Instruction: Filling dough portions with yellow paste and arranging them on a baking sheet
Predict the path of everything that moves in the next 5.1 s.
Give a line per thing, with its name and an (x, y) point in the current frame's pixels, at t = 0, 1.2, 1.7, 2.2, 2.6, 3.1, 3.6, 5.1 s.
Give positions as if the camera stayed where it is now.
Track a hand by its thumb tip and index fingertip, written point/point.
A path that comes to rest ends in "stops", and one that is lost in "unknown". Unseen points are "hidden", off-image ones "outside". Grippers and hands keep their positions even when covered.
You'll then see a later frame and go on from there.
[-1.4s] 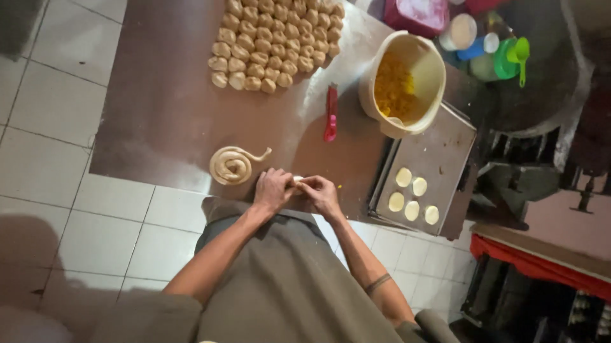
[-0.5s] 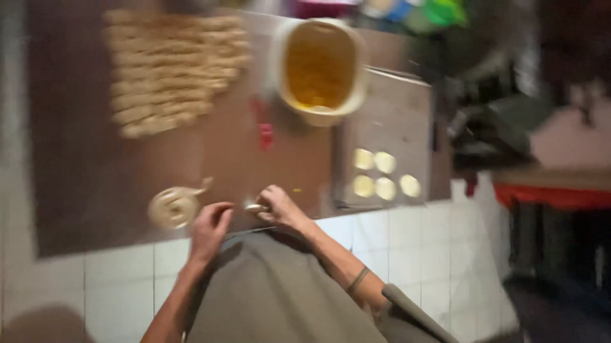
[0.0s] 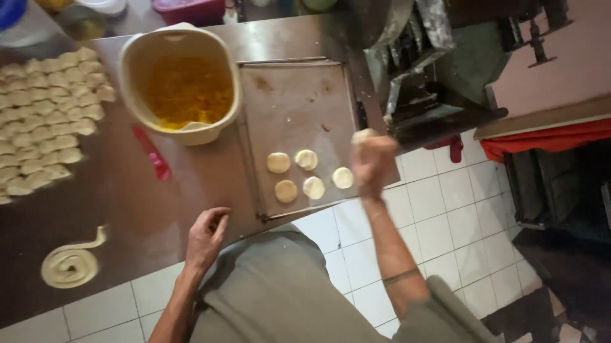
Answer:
small dough portion: (363, 138) (339, 153) stops
small dough portion: (70, 155) (77, 153) (98, 202) (54, 227) (112, 190) (184, 209) (223, 204) (185, 88)
coiled dough rope: (70, 267) (85, 260) (65, 264) (74, 265) stops
left hand: (225, 217)/(227, 209) (120, 236)/(96, 235) (73, 231)/(84, 226) (61, 234)/(77, 234) (121, 235)/(110, 212) (185, 212)/(175, 198) (243, 230)/(219, 200) (89, 170)/(87, 150)
right hand: (365, 148)/(368, 146) (92, 162)/(109, 148) (103, 203)/(105, 190) (56, 236)/(55, 227) (118, 191)/(121, 176) (192, 206)/(187, 189) (226, 213)/(221, 202) (208, 95)/(200, 95)

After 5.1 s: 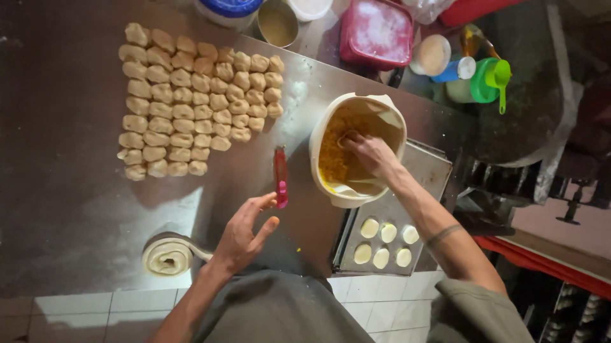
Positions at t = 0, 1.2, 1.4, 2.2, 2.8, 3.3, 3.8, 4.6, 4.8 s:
small dough portion: (346, 141) (375, 174) (374, 160) (372, 157) (369, 196) (356, 255) (298, 260) (256, 253) (257, 255)
left hand: (278, 219)/(276, 193) (378, 147)/(383, 157) (374, 160)/(367, 146) (368, 154)/(364, 144) (361, 179)/(352, 170) (344, 241)/(341, 228) (292, 265)/(296, 256) (254, 250)/(254, 247) (251, 255)/(252, 253)
right hand: (356, 151)/(347, 146) (376, 169)/(370, 154) (374, 162)/(370, 150) (371, 159)/(368, 148) (367, 222)/(377, 182) (368, 264)/(368, 260) (295, 254)/(292, 248) (258, 264)/(257, 251) (260, 261)/(258, 254)

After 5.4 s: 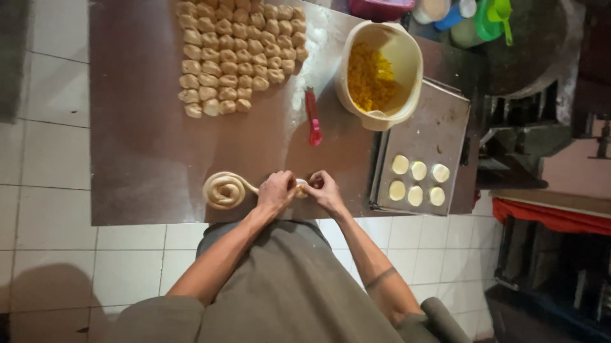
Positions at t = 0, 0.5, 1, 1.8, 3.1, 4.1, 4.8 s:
small dough portion: (301, 188) (295, 187) (379, 169) (408, 132) (404, 138) stops
small dough portion: (243, 106) (243, 106) (243, 106) (243, 106) (254, 165) (320, 171) (349, 122)
left hand: (297, 190)/(293, 186) (266, 187)/(267, 181) (297, 176)/(298, 169) (347, 207)/(346, 201) (245, 170)/(247, 171) (309, 172)/(309, 160) (435, 203)/(435, 191)
right hand: (303, 187)/(305, 182) (296, 152)/(301, 146) (366, 181)/(372, 168) (381, 155)/(398, 135) (254, 168)/(248, 151) (327, 168)/(320, 159) (416, 200)/(395, 189)

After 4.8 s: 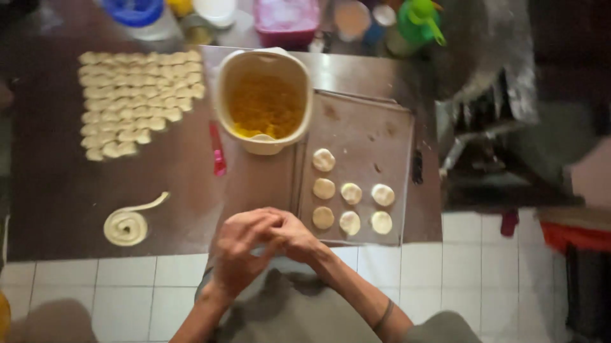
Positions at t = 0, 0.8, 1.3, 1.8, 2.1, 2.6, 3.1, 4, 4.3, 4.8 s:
small dough portion: (219, 149) (255, 96) (273, 99) (260, 88) (249, 82) (252, 86) (261, 100) (255, 108) (247, 129) (235, 199)
left hand: (271, 232)/(270, 218) (211, 137)/(211, 124) (184, 143)/(191, 136) (187, 160)/(193, 152) (188, 178)/(194, 169) (231, 87)/(242, 83) (262, 98)/(264, 94) (258, 111)/(255, 103) (247, 131)/(251, 129) (235, 201)/(234, 188)
right hand: (255, 229)/(245, 217) (263, 121)/(253, 105) (282, 113)/(275, 107) (258, 93)/(262, 88) (244, 89)/(247, 81) (256, 90)/(257, 83) (268, 90)/(263, 90) (254, 113)/(259, 96) (252, 142)/(241, 112) (239, 201)/(231, 193)

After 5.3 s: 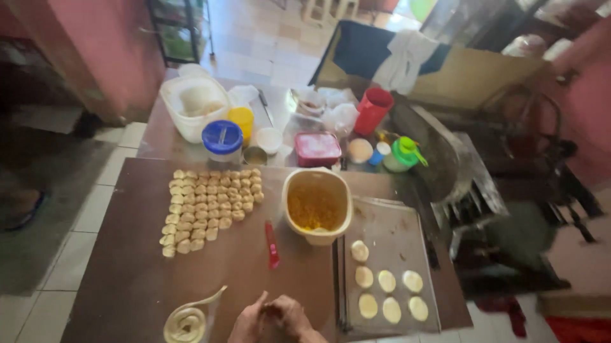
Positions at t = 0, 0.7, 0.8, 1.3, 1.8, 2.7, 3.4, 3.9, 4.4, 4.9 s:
small dough portion: (284, 299) (262, 317) (262, 319) (264, 319) (311, 295) (408, 247) (382, 259) stops
small dough portion: (197, 245) (197, 245) (197, 245) (197, 245) (197, 245) (197, 245) (197, 245) (197, 245) (203, 250) (223, 272)
left hand: (264, 310)/(267, 290) (264, 323)/(263, 320) (264, 324)/(262, 322) (265, 323)/(262, 322) (226, 330)/(227, 322) (268, 309)/(272, 304) (288, 331)/(291, 326) (222, 311)/(226, 304) (200, 303)/(201, 295) (212, 293)/(215, 293)
right hand: (268, 312)/(267, 303) (265, 331)/(265, 315) (266, 328)/(263, 315) (266, 322)/(267, 314) (263, 279)/(264, 275) (399, 257)/(406, 250) (367, 272)/(379, 254) (308, 266)/(309, 258) (213, 254)/(224, 250) (228, 286)/(229, 268)

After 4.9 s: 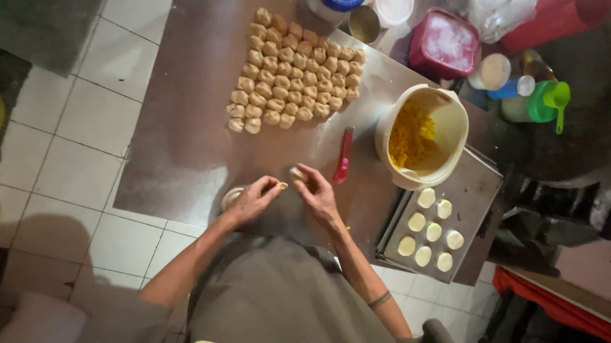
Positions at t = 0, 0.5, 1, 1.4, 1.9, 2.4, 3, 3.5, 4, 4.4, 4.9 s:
small dough portion: (299, 175) (283, 188) (343, 199) (385, 227) (411, 249) (408, 259) (434, 138) (420, 145) (409, 139) (416, 133) (434, 130)
left hand: (279, 188)/(280, 186) (275, 191)/(281, 193) (332, 203)/(331, 188) (384, 234)/(378, 223) (420, 267)/(408, 246) (430, 264)/(438, 246) (391, 175)/(389, 156) (368, 175)/(369, 165) (372, 183)/(373, 174) (366, 178)/(367, 170) (387, 171)/(391, 159)
right hand: (295, 185)/(300, 166) (279, 188)/(279, 177) (340, 197)/(339, 185) (380, 226)/(376, 209) (411, 251)/(401, 235) (394, 246)/(383, 243) (425, 157)/(420, 147) (403, 158)/(409, 149) (395, 151)/(403, 141) (402, 140)/(410, 131) (423, 135)/(430, 127)

